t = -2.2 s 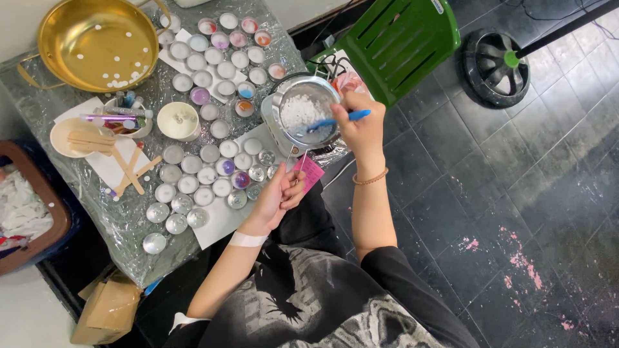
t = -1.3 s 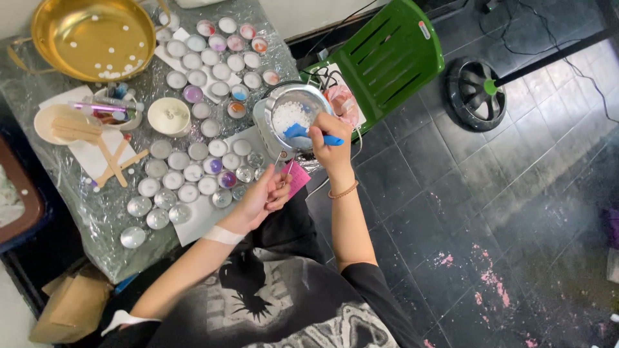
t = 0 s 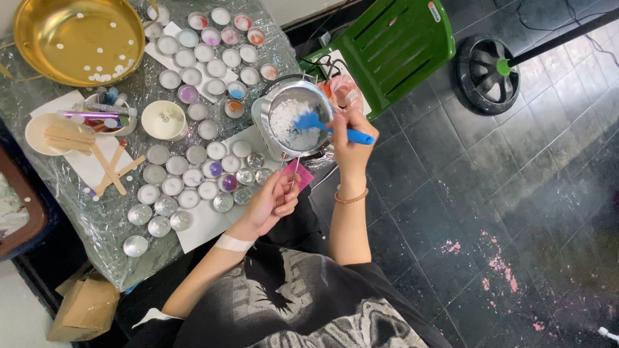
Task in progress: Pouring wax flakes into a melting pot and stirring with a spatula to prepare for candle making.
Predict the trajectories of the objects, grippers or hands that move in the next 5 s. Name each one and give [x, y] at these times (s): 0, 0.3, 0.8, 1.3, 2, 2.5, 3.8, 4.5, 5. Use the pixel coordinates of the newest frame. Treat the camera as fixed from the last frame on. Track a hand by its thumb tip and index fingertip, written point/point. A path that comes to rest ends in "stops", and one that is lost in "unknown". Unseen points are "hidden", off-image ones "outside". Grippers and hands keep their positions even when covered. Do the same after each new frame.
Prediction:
blue silicone spatula: [334, 129] [328, 119] [338, 124] [332, 132] [324, 122] [340, 121] [311, 130] [307, 132] [326, 109]
right hand: [345, 112]/[335, 129] [339, 99]/[331, 116] [348, 99]/[338, 119] [345, 101]/[333, 125] [335, 101]/[325, 121] [346, 94]/[332, 114] [327, 104]/[318, 127] [313, 98]/[309, 124] [331, 84]/[322, 108]

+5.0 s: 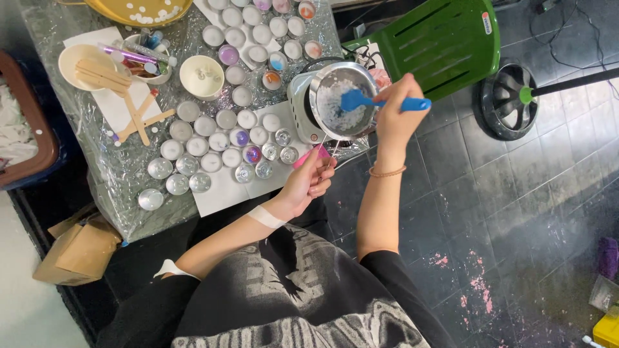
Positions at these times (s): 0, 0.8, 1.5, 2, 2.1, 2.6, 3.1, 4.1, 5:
blue silicone spatula: [384, 102] [379, 120] [385, 101] [381, 113] [380, 105] [390, 111] [367, 113] [375, 118] [369, 122]
right hand: [399, 78]/[379, 100] [395, 87]/[377, 111] [399, 78]/[382, 101] [396, 81]/[379, 107] [394, 83]/[378, 105] [406, 76]/[388, 103] [384, 85]/[369, 107] [394, 86]/[376, 111] [381, 103]/[381, 124]

